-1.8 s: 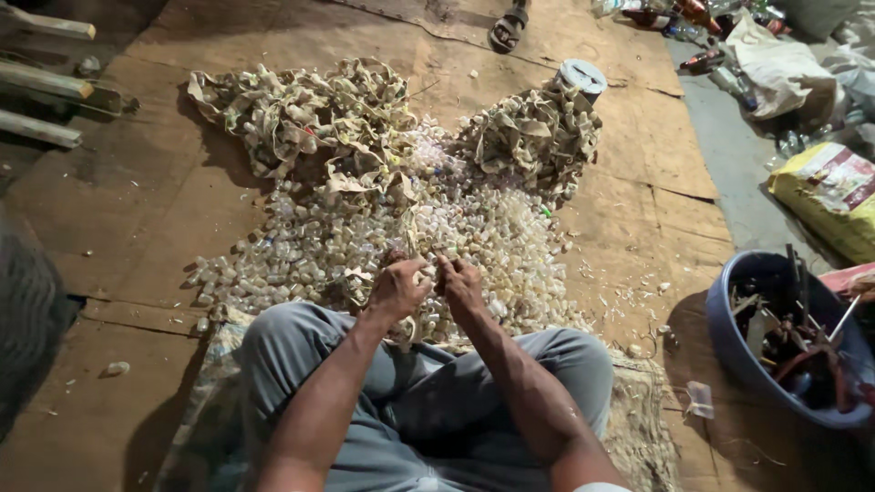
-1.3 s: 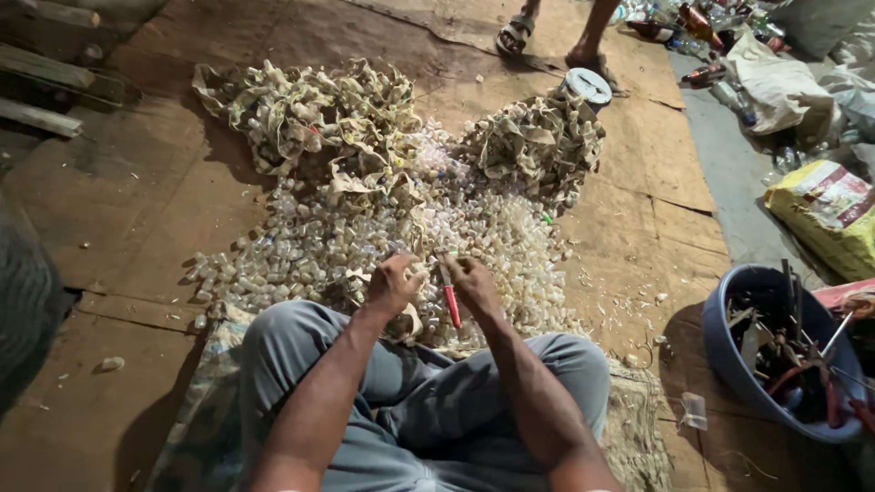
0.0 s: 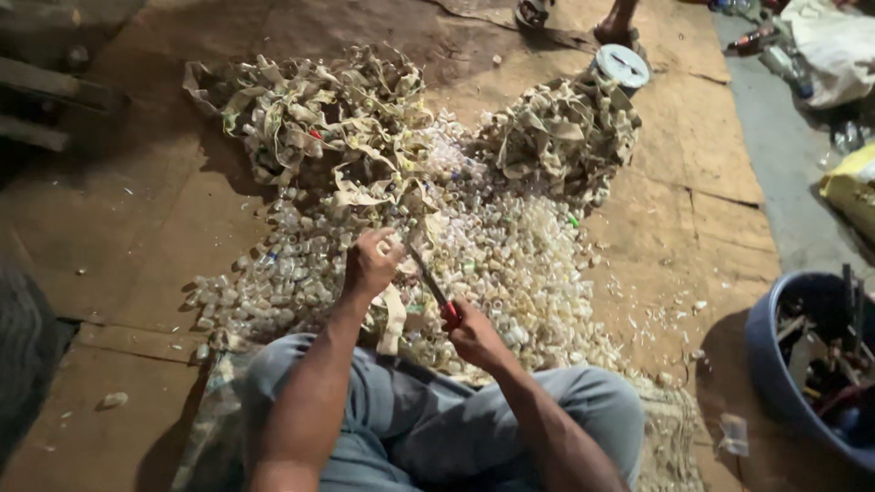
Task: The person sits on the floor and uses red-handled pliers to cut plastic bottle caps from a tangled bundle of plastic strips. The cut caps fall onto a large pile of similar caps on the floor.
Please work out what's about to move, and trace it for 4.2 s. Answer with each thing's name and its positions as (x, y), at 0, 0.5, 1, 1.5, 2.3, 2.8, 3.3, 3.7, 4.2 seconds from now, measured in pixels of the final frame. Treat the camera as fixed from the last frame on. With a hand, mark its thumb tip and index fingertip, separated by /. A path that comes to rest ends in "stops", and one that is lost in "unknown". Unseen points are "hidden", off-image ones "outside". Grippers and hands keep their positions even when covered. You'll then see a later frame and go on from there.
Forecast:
red-handled pliers: (437, 292) (442, 254) (432, 285) (428, 281) (427, 277) (443, 281) (442, 301) (458, 336) (458, 336)
long beige strip with caps: (396, 273) (391, 267) (381, 266) (383, 271) (378, 269) (369, 272) (372, 269) (427, 278) (429, 281)
left hand: (397, 247)/(391, 235) (394, 246)/(387, 233) (386, 244)/(383, 230) (393, 252)/(391, 238) (362, 232)/(358, 222) (366, 233)/(363, 220) (375, 252)/(380, 235) (434, 327)/(451, 324) (427, 275)/(433, 274)
right hand: (448, 317)/(447, 318) (433, 303)/(438, 292) (445, 321)/(445, 308) (445, 316)/(445, 307) (431, 315)/(438, 326) (440, 301)/(440, 302) (462, 310)/(465, 299) (439, 275)/(435, 264) (436, 280)/(433, 271)

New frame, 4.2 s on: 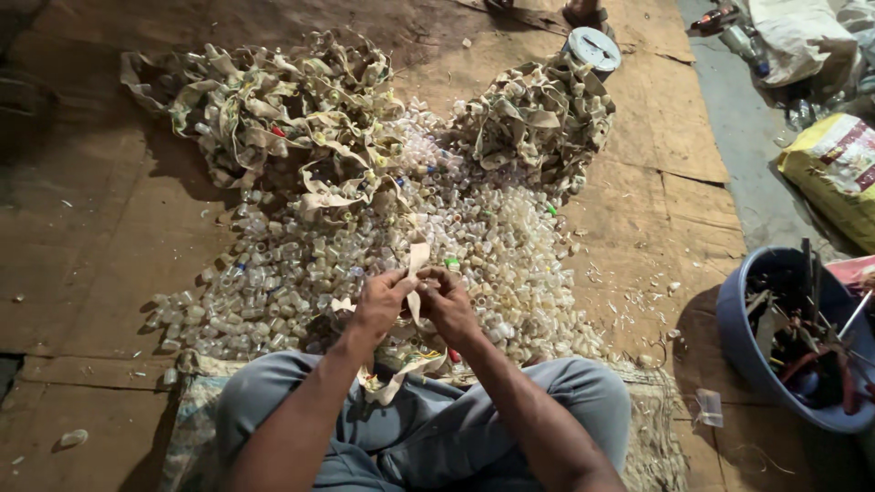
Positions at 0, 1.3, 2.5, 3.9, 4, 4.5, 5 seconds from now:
red-handled pliers: (453, 353) (441, 322) (452, 269) (403, 301) (403, 300) (535, 297) (421, 306)
long beige strip with caps: (414, 284) (381, 282) (378, 279) (376, 275) (376, 274) (373, 285) (367, 281)
left hand: (412, 278)/(417, 277) (375, 262)/(367, 254) (375, 252)/(370, 256) (382, 256)/(364, 256) (378, 256)/(361, 253) (369, 256)/(358, 249) (357, 250)/(359, 253)
right hand: (421, 283)/(418, 274) (450, 312)/(456, 308) (454, 292)/(441, 301) (390, 334)/(405, 340) (389, 333)/(401, 339) (517, 292)/(501, 280) (408, 316)/(409, 331)

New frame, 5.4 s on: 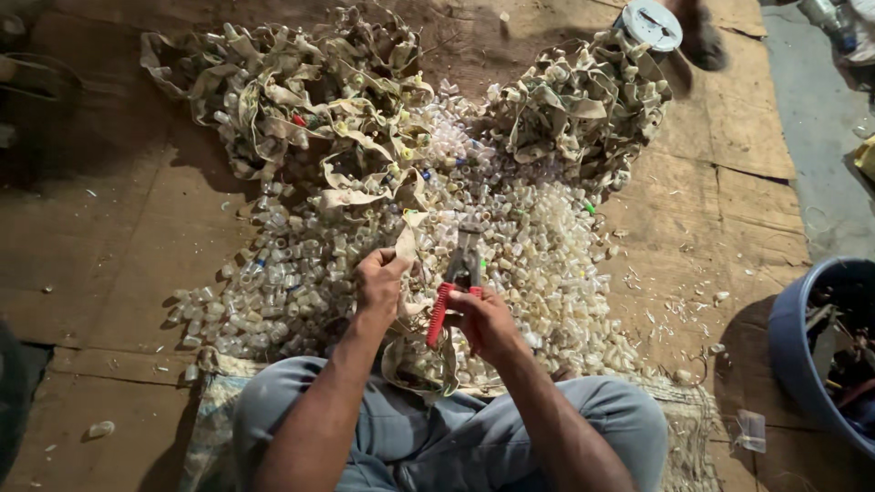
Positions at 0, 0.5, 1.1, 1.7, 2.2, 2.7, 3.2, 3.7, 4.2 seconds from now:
red-handled pliers: (459, 280) (471, 261) (456, 284) (435, 304) (452, 275) (471, 270) (422, 291) (427, 287) (434, 288)
long beige strip with caps: (403, 267) (427, 273) (412, 275) (397, 270) (395, 267) (385, 272) (384, 258) (387, 260) (387, 268)
left hand: (409, 254)/(407, 251) (428, 295)/(432, 293) (417, 262)/(417, 258) (400, 247)/(396, 249) (400, 257)/(397, 263) (382, 244)/(377, 246) (389, 248)/(383, 249) (392, 250)/(384, 253) (383, 247)/(379, 248)
right hand: (454, 291)/(447, 289) (446, 281)/(448, 291) (443, 290)/(439, 288) (444, 342)/(439, 318) (432, 295)/(423, 299) (457, 306)/(454, 289) (440, 329)/(431, 321) (448, 327)/(439, 294) (422, 307)/(428, 319)

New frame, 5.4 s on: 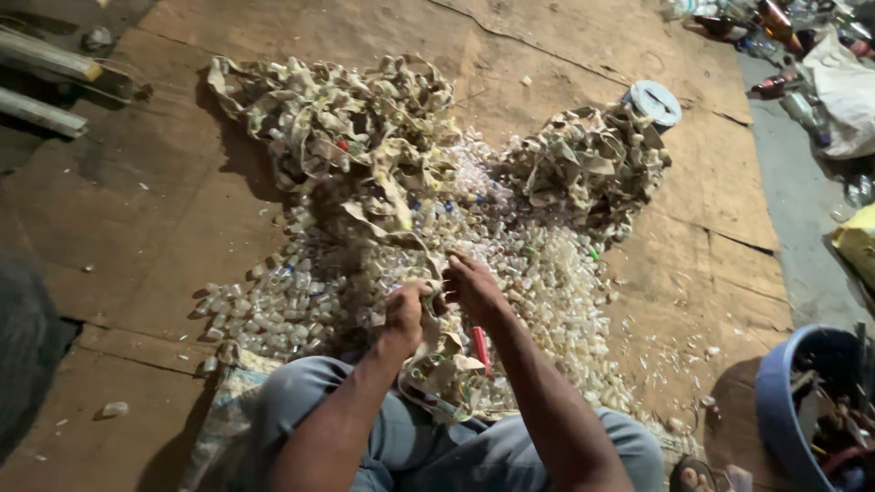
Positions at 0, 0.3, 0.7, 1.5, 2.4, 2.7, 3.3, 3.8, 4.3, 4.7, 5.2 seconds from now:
red-handled pliers: (480, 342) (480, 342) (480, 342) (485, 311) (457, 304) (456, 305) (456, 307) (474, 315) (482, 315) (507, 320) (503, 337)
long beige strip with caps: (432, 294) (419, 287) (428, 289) (418, 281) (408, 268) (405, 267) (411, 259) (398, 266) (391, 285) (396, 286) (401, 287)
left hand: (423, 288)/(430, 294) (411, 274)/(416, 280) (435, 276)/(423, 266) (434, 270)/(415, 250) (419, 260)/(388, 245) (421, 262)/(387, 243) (428, 261)/(401, 246) (416, 263)/(392, 245) (406, 281)/(390, 260) (407, 278)/(401, 265) (412, 276)/(415, 270)
right hand: (452, 259)/(440, 254) (438, 263)/(435, 270) (459, 272)/(453, 273) (478, 332)/(481, 337) (465, 330)/(458, 337) (462, 334)/(459, 339) (452, 346)/(466, 328) (460, 331)/(462, 349) (479, 334)/(475, 331) (502, 333)/(506, 337) (630, 385)/(607, 334)

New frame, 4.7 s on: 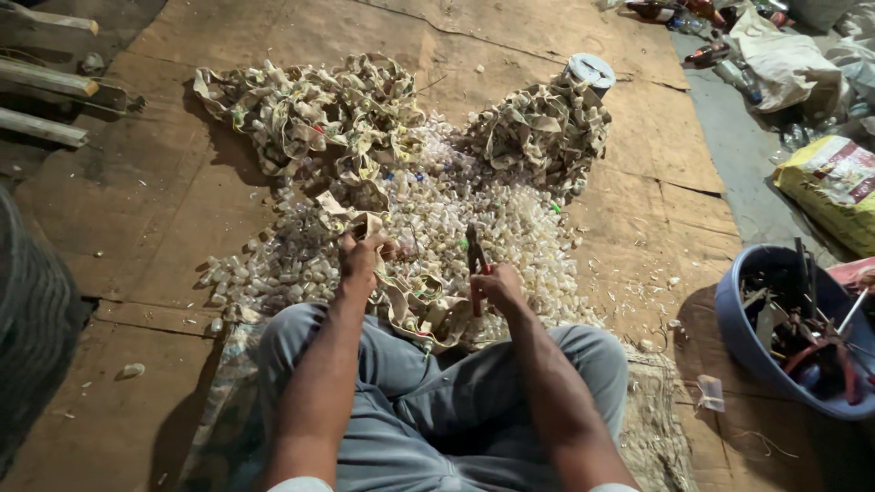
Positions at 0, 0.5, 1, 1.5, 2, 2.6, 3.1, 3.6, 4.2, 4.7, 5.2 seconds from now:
red-handled pliers: (476, 267) (476, 285) (476, 285) (476, 285) (476, 285) (476, 285) (476, 285) (472, 289) (478, 272) (497, 212) (441, 249)
long beige strip with caps: (373, 243) (377, 242) (378, 237) (384, 253) (416, 242) (411, 227) (409, 230) (399, 228) (398, 232) (402, 228) (384, 216)
left hand: (381, 235)/(376, 225) (385, 230)/(387, 226) (378, 225)/(385, 223) (375, 227)/(387, 228) (416, 247)/(424, 250) (409, 234)/(409, 228) (415, 227)/(402, 226) (409, 231)/(398, 226) (406, 233)/(395, 229) (408, 228)/(396, 223) (389, 217)/(381, 214)
right hand: (473, 278)/(477, 283) (558, 258)/(536, 222) (728, 491)/(718, 411) (451, 271)/(443, 242) (433, 241)/(428, 227) (424, 225)/(419, 220) (438, 239)/(426, 227) (470, 281)/(487, 273) (474, 279)/(482, 290) (478, 246)/(470, 246) (449, 284)/(452, 283)

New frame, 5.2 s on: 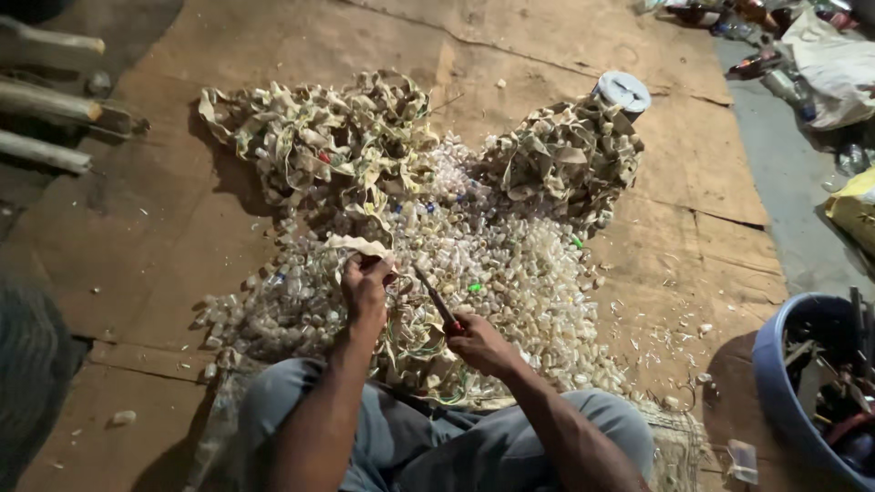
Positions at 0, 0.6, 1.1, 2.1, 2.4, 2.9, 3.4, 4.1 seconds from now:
red-handled pliers: (440, 305) (440, 304) (439, 299) (432, 304) (433, 305) (453, 306) (460, 290) (478, 316)
left hand: (387, 261)/(379, 256) (403, 266)/(393, 259) (403, 270)/(398, 263) (401, 268)/(391, 261) (402, 270)/(401, 266) (387, 266)/(373, 248) (390, 263)/(377, 248) (411, 274)/(406, 278)
right hand: (449, 342)/(452, 340) (449, 336)/(453, 335) (455, 335)/(457, 333) (439, 331)/(442, 336) (442, 330)/(441, 344) (447, 317)/(451, 321) (456, 313)/(449, 311) (481, 275)/(502, 238)

